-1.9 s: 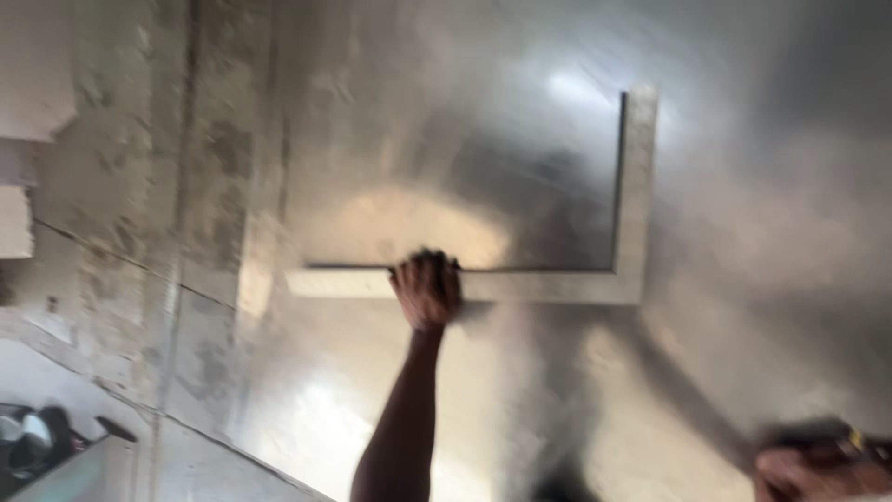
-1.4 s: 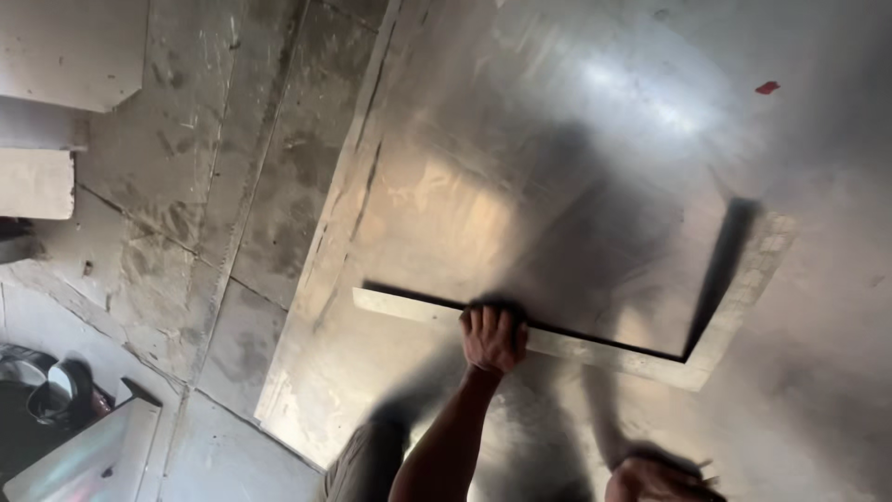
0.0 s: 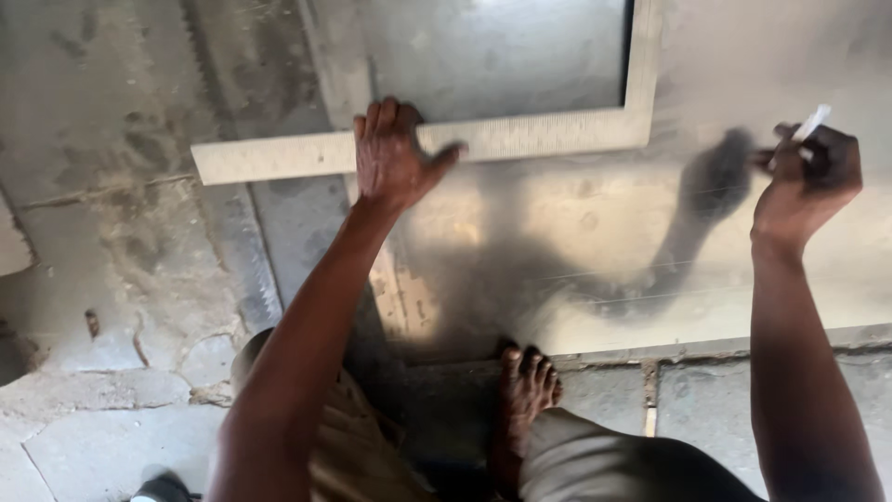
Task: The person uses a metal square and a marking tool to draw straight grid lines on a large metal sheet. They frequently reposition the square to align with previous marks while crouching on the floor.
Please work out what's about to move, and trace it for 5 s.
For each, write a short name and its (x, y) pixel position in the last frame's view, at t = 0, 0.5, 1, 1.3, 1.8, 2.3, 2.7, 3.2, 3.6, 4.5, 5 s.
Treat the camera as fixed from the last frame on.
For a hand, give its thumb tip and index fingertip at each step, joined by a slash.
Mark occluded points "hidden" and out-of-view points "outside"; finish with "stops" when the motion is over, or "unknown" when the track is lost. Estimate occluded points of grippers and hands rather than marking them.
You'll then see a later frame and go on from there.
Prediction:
L-shaped metal square: (502, 138) (385, 236) (388, 233) (394, 230) (411, 230) stops
small yellow marking tool: (803, 134) (541, 263) (522, 292) (525, 286) (493, 280) (449, 264) (439, 259) (454, 261) (466, 262) (466, 258) (465, 255)
left hand: (454, 151)/(411, 133) (352, 266)/(321, 231) (355, 259)/(326, 225) (364, 255)/(340, 223) (371, 253)/(354, 218) (369, 257)/(351, 223) stops
right hand: (785, 150)/(802, 132) (548, 264)/(540, 251) (515, 290)/(514, 276) (519, 286)/(520, 276) (485, 280)/(486, 268) (444, 270)/(445, 256) (436, 264)/(437, 253) (460, 289)/(462, 288) (464, 266)/(467, 258) (486, 320)/(490, 314) (465, 262)/(468, 253)

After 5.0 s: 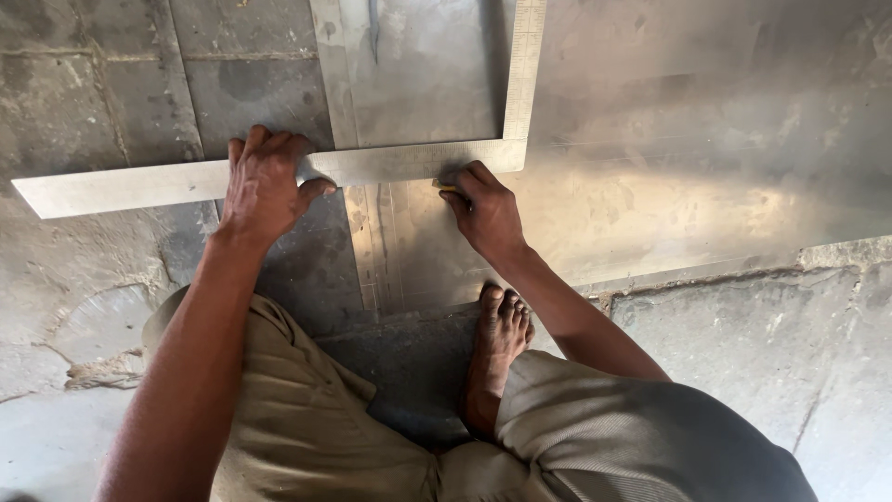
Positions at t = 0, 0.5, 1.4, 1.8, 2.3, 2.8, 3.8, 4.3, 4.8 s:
L-shaped metal square: (376, 165) (378, 163) (378, 165) (379, 164) (379, 165) (380, 162) (387, 244) stops
small yellow marking tool: (447, 187) (453, 186) (462, 184) (469, 184) (477, 185) (520, 162) (470, 280) (455, 275) (446, 268)
left hand: (329, 194)/(307, 151) (329, 191)/(312, 148) (330, 194)/(306, 152) (330, 189)/(308, 147) (331, 193)/(307, 151) (328, 186)/(304, 148) (342, 269)/(322, 232) (345, 269)/(332, 231) (346, 269)/(333, 229)
right hand: (446, 195)/(451, 184) (464, 247)/(473, 244) (467, 189)/(469, 184) (478, 222)/(476, 217) (480, 188)/(481, 182) (520, 175)/(522, 170) (468, 287)/(467, 273) (451, 282)/(451, 269) (442, 274)/(444, 262)

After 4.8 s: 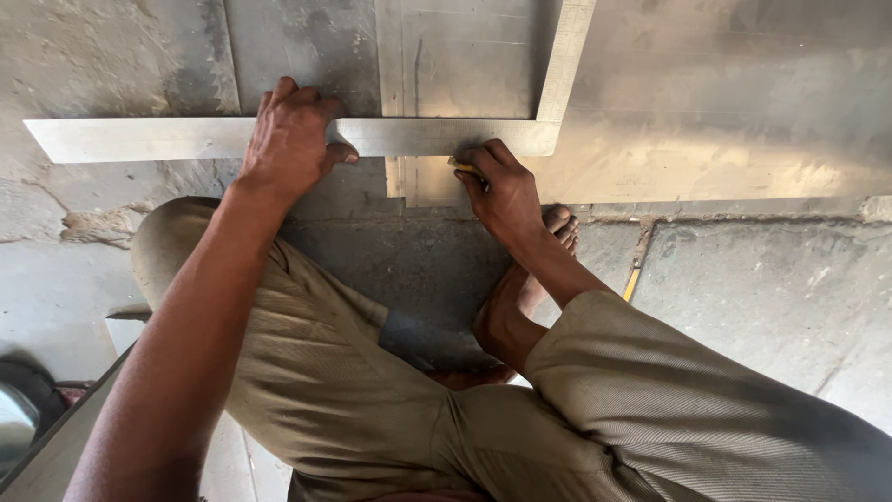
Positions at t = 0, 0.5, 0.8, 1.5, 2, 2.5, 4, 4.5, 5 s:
L-shaped metal square: (399, 137) (398, 137) (404, 136) (404, 137) (403, 135) (405, 137) (402, 130) (349, 185) (358, 190)
small yellow marking tool: (464, 167) (456, 163) (466, 165) (488, 168) (499, 168) (511, 167) hidden (609, 139) (550, 160)
left hand: (353, 159)/(341, 111) (352, 158)/(338, 116) (352, 157)/(338, 111) (350, 160)/(336, 117) (352, 157)/(335, 110) (352, 160)/(335, 115) (353, 154)/(335, 113) (321, 171)/(280, 158) (332, 180)/(287, 173)
right hand: (459, 174)/(463, 160) (460, 169)/(463, 166) (468, 235)/(474, 223) (484, 172)/(489, 164) (490, 222)/(492, 215) (506, 172)/(513, 162) (526, 190)/(526, 188) (611, 146)/(608, 133) (564, 170)/(562, 152)

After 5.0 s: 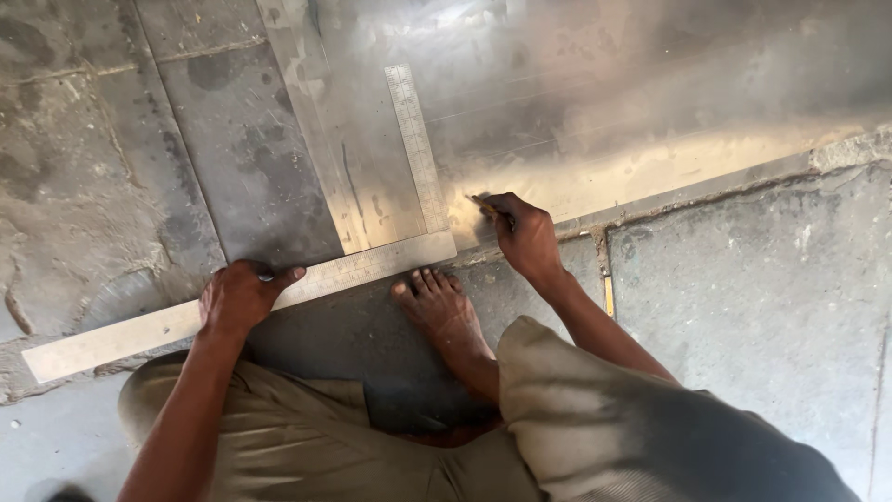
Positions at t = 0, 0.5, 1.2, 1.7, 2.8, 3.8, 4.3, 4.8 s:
small yellow marking tool: (484, 205) (466, 157) (455, 211) (453, 200) (479, 227) (441, 185) (442, 185) (448, 217)
right hand: (499, 210)/(491, 196) (473, 172)/(476, 156) (463, 231)/(453, 205) (465, 221)/(455, 197) (489, 241)/(484, 212) (447, 194)/(435, 166) (446, 196)/(436, 170) (453, 225)/(443, 199)

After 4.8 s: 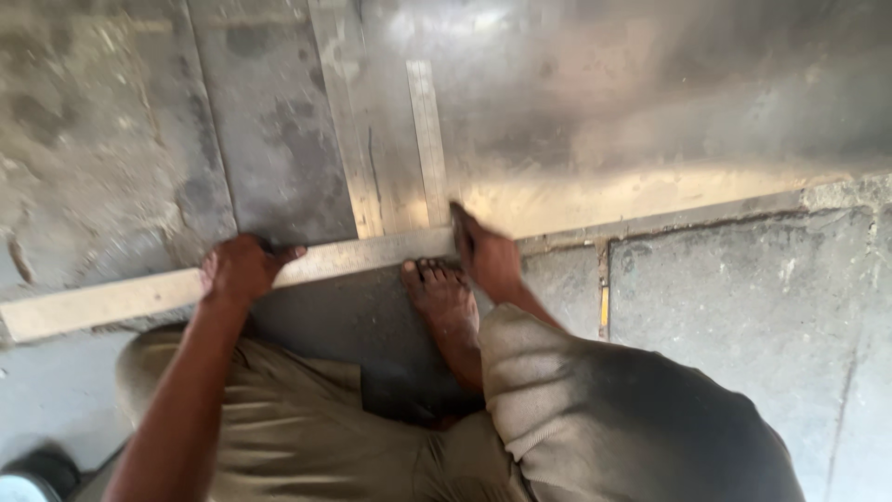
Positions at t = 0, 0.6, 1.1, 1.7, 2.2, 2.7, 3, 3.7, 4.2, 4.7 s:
L-shaped metal square: (323, 261) (310, 266) (307, 274) (309, 277) (307, 277) (307, 274) (308, 273) (309, 269) (288, 278) (285, 281)
small yellow marking tool: (457, 215) (508, 201) (483, 195) (472, 150) (476, 165) (428, 124) (432, 139) (443, 175) (451, 203) (446, 163)
left hand: (306, 252)/(266, 261) (281, 260)/(244, 262) (281, 263)/(242, 270) (280, 266)/(244, 273) (278, 267)/(239, 273) (280, 263)/(241, 270) (282, 263)/(244, 270) (281, 260)/(245, 263) (259, 269)/(223, 271) (258, 272)/(220, 274)
right hand: (462, 224)/(454, 197) (512, 215)/(516, 190) (489, 209)/(490, 183) (478, 168)/(482, 148) (480, 178)/(483, 152) (437, 144)/(431, 110) (458, 274)/(450, 246) (468, 268)/(456, 249) (466, 215)/(462, 202) (454, 180)/(454, 157)

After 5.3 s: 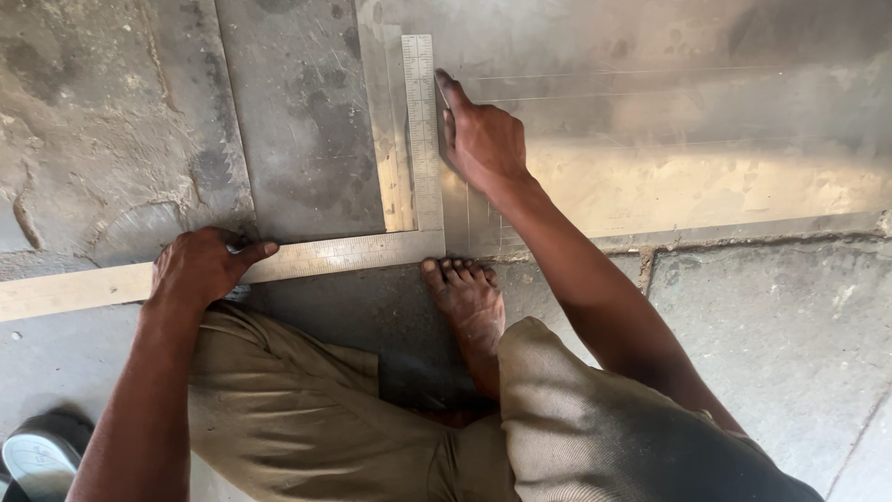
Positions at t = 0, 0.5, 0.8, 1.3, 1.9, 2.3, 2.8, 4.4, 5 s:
L-shaped metal square: (301, 259) (305, 257) (304, 255) (309, 252) (372, 157) outside outside (651, 30) (530, 23)
small yellow marking tool: (442, 95) (456, 138) (454, 153) (452, 176) (716, 61) (850, 97) (777, 111) outside hidden
left hand: (277, 249)/(234, 252) (276, 246)/(237, 245) (280, 243)/(238, 254) (281, 239)/(237, 248) (353, 166)/(311, 140) outside outside outside outside/(717, 33)
right hand: (452, 120)/(448, 79) (470, 170)/(464, 141) (468, 245)/(459, 221) (463, 191)/(457, 158) (728, 72)/(725, 71) (863, 106)/(874, 97) (774, 119)/(779, 123) outside/(485, 28) outside/(481, 6)

